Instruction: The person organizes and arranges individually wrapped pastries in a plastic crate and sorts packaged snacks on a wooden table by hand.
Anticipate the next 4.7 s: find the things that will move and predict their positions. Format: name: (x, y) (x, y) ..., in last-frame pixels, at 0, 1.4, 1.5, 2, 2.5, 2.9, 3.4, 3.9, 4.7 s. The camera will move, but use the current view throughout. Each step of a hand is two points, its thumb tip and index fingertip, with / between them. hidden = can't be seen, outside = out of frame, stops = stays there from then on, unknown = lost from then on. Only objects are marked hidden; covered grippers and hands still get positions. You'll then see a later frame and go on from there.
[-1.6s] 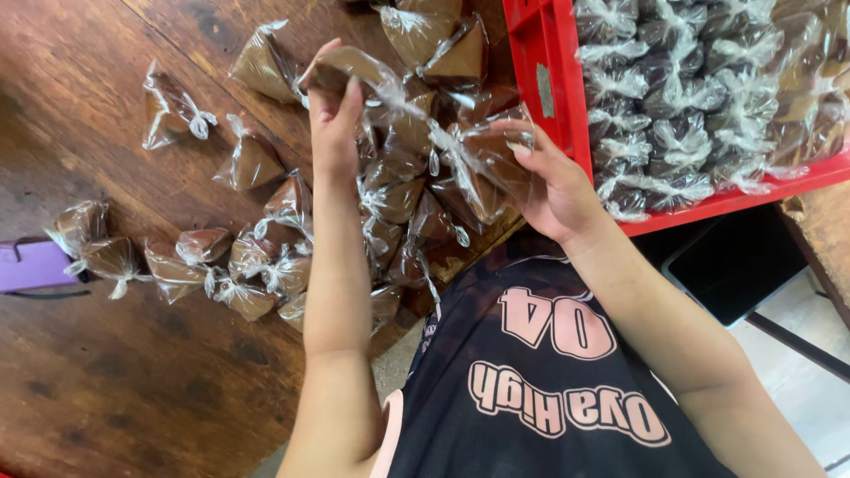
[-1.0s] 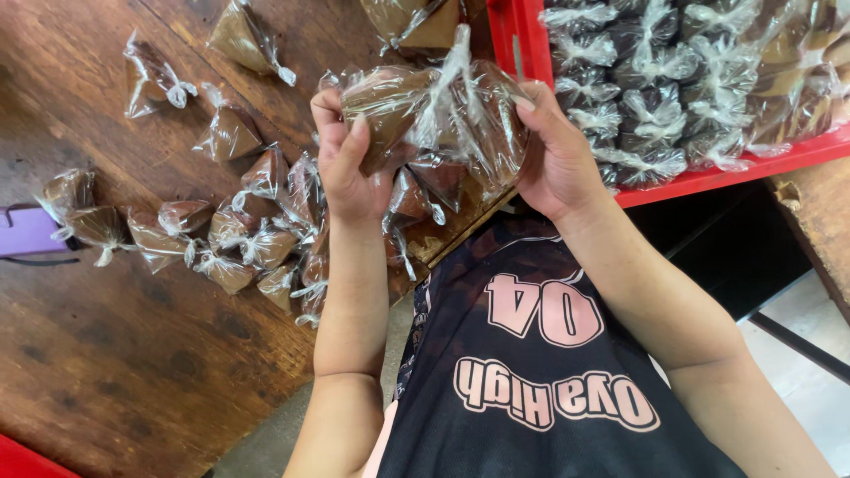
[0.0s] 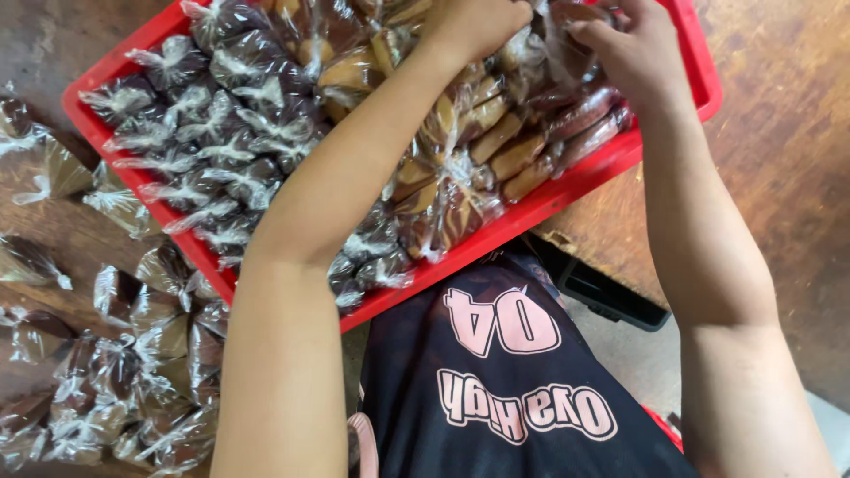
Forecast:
brown pastry in knotted clear bag: (526, 42) (566, 26) (570, 27) hidden hidden hidden hidden hidden hidden
brown pastry in knotted clear bag: (574, 42) (560, 77) (561, 81) hidden hidden hidden hidden hidden hidden
reddish-brown pastry in clear bag: (182, 270) (182, 270) (182, 270) (182, 270) (182, 270) (170, 272) (124, 277) (115, 286) (115, 286)
left hand: (521, 11)/outside (573, 59)/outside (572, 63)/outside (502, 101)/(525, 9) (125, 317)/(99, 306) (185, 295)/(161, 278) (157, 304)/(138, 296) (191, 329)/(153, 314) (134, 363)/(109, 349)
right hand: (581, 29)/outside (569, 100)/(597, 73) (561, 104)/(597, 75) (550, 90)/(569, 75) (289, 280)/(281, 271) (197, 395)/(185, 393) (197, 393)/(190, 389) (207, 376)/(204, 367) (180, 391)/(177, 362)

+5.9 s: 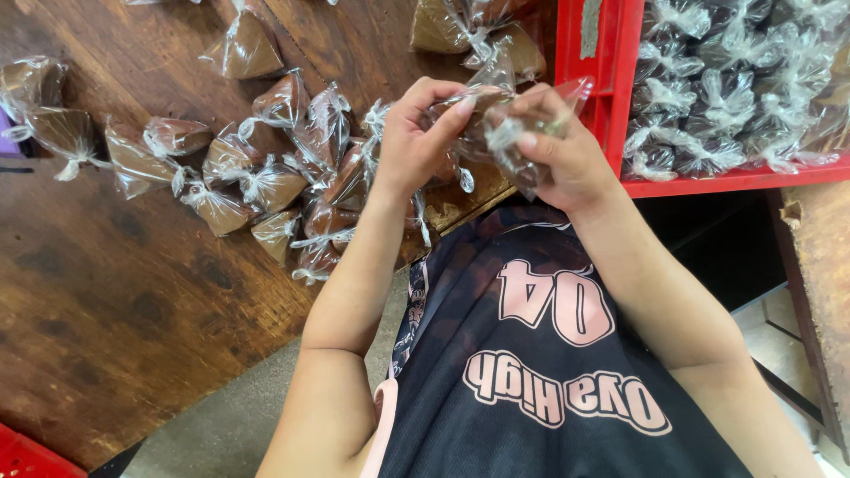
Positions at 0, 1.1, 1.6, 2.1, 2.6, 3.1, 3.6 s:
brown wedge pastry in clear bag: (538, 139) (518, 164) (506, 160) (488, 160) (571, 150) outside outside
reddish-brown wedge pastry in clear bag: (475, 117) (491, 154) (490, 171) (479, 177) (544, 166) outside outside
reddish-brown pastry in knotted clear bag: (178, 135) (178, 135) (178, 135) (172, 120) (432, 60) outside outside
left hand: (463, 104)/(463, 95) (489, 136)/(483, 131) (421, 115)/(404, 94) (161, 114)/(150, 112) (378, 79)/(422, 54) outside outside
right hand: (520, 135)/(517, 101) (504, 157)/(497, 121) (496, 153)/(492, 131) (476, 175)/(475, 143) (569, 170)/(557, 106) outside outside

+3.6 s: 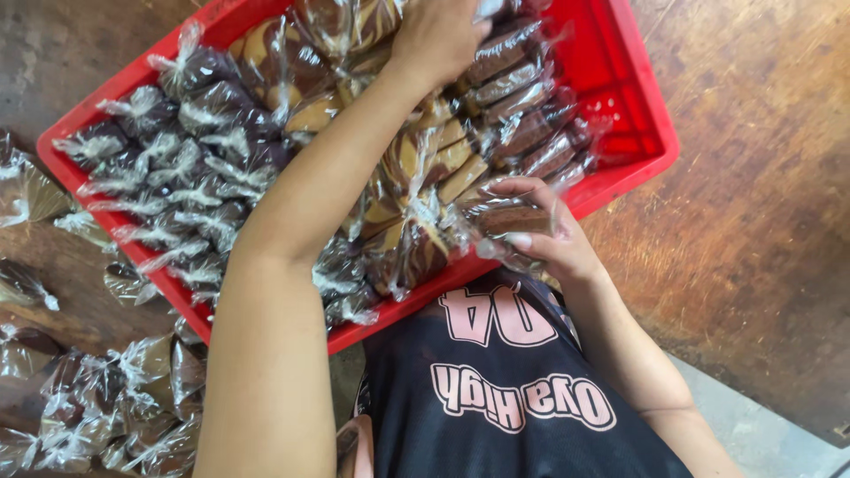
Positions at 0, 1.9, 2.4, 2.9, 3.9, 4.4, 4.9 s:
brown wedge pastry in clear bag: (511, 206) hidden hidden hidden (542, 10) stops
reddish-brown wedge pastry in clear bag: (505, 226) hidden hidden hidden outside stops
reddish-brown pastry in knotted clear bag: (489, 7) hidden hidden hidden outside stops
brown cake slice in knotted clear bag: (104, 370) (104, 370) (108, 326) (108, 294) (519, 147) (497, 146) (478, 144)
left hand: (495, 17)/(477, 2) (90, 409)/(48, 393) (121, 340)/(78, 344) (70, 328)/(89, 325) (504, 166)/(496, 147) (477, 150)/(467, 148) (506, 153)/(472, 123)
right hand: (521, 242)/(499, 185) (426, 4)/(432, 1) (464, 96)/(456, 92) (319, 170)/(321, 154) (505, 174)/(497, 130) (494, 167)/(484, 144) (481, 131)/(490, 108)

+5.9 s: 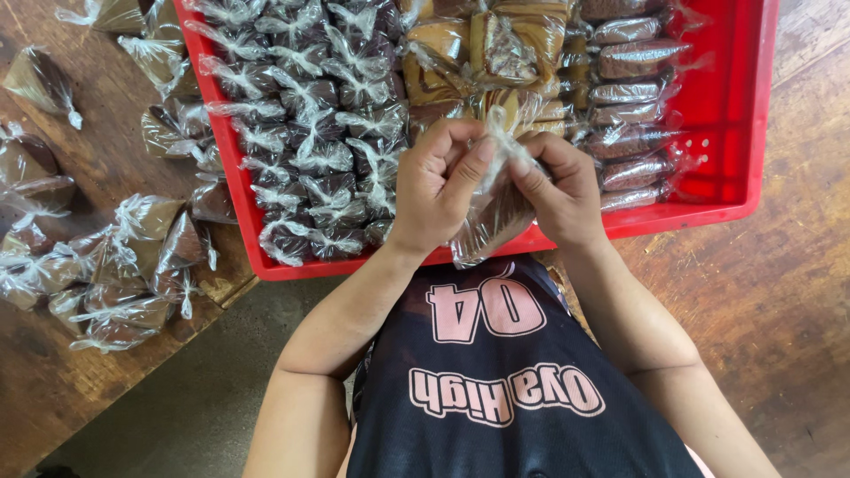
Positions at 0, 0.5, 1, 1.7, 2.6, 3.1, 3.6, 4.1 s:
brown cake slice in knotted clear bag: (491, 212) (492, 193) (492, 165) (502, 174) (463, 228) (486, 202) (524, 152) (543, 49)
left hand: (489, 148)/(488, 143) (500, 170)/(489, 168) (494, 175)/(483, 172) (523, 168)/(513, 152) (475, 210)/(465, 207) (470, 235)/(477, 216) (526, 193)/(531, 72) (512, 134)/(509, 121)
right hand: (508, 170)/(510, 173) (516, 178)/(524, 149) (528, 148)/(527, 151) (525, 136)/(530, 136) (493, 235)/(506, 197) (494, 231)/(481, 202) (527, 171)/(526, 149) (586, 106)/(589, 95)

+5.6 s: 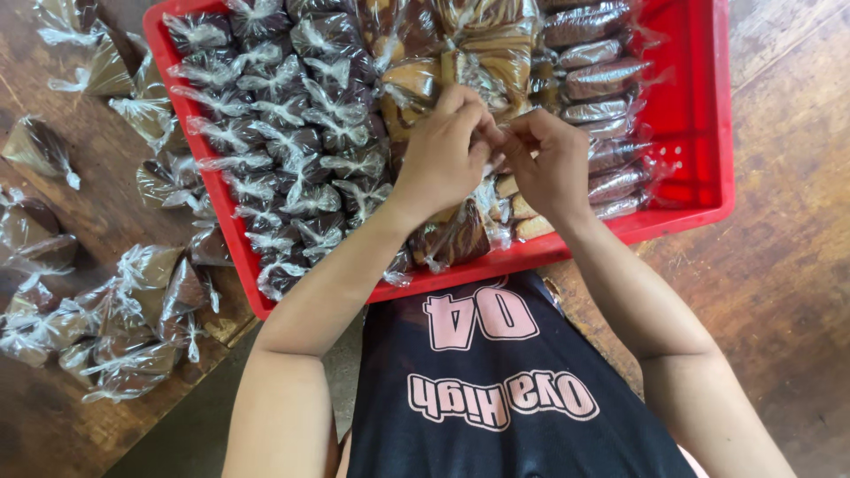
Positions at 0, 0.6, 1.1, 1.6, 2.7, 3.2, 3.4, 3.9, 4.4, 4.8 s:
brown cake slice in knotted clear bag: (494, 149) (516, 183) hidden hidden hidden hidden hidden hidden hidden hidden
brown triangular pastry in clear bag: hidden hidden hidden hidden outside outside outside (22, 330) (116, 344) (62, 348)
left hand: (492, 143)/(495, 129) (527, 137)/(512, 139) (425, 159)/(391, 95) (354, 165)/(326, 137) outside outside outside (94, 316)/(46, 293) outside outside
right hand: (506, 126)/(508, 124) (550, 147)/(519, 154) unknown

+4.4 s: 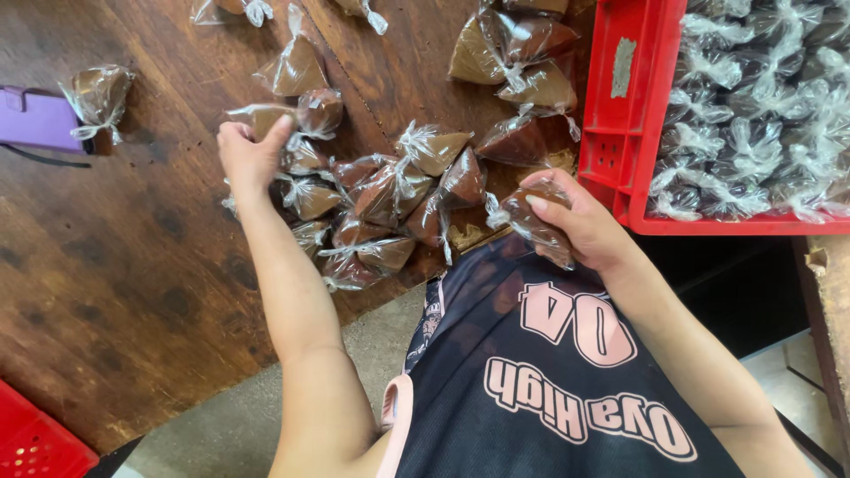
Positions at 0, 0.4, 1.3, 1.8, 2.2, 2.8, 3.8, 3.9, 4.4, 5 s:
brown triangular pastry in clear bag: (542, 219) (530, 203) outside outside outside outside outside outside hidden hidden
tan triangular pastry in clear bag: (270, 123) (342, 111) outside outside outside outside outside outside hidden hidden
left hand: (283, 125)/(249, 129) (314, 106)/(303, 103) outside outside outside outside outside outside (600, 157)/(587, 131) (467, 109)/(480, 66)
right hand: (535, 206)/(529, 187) (526, 211)/(522, 185) outside outside outside outside outside outside outside (788, 124)/(823, 95)

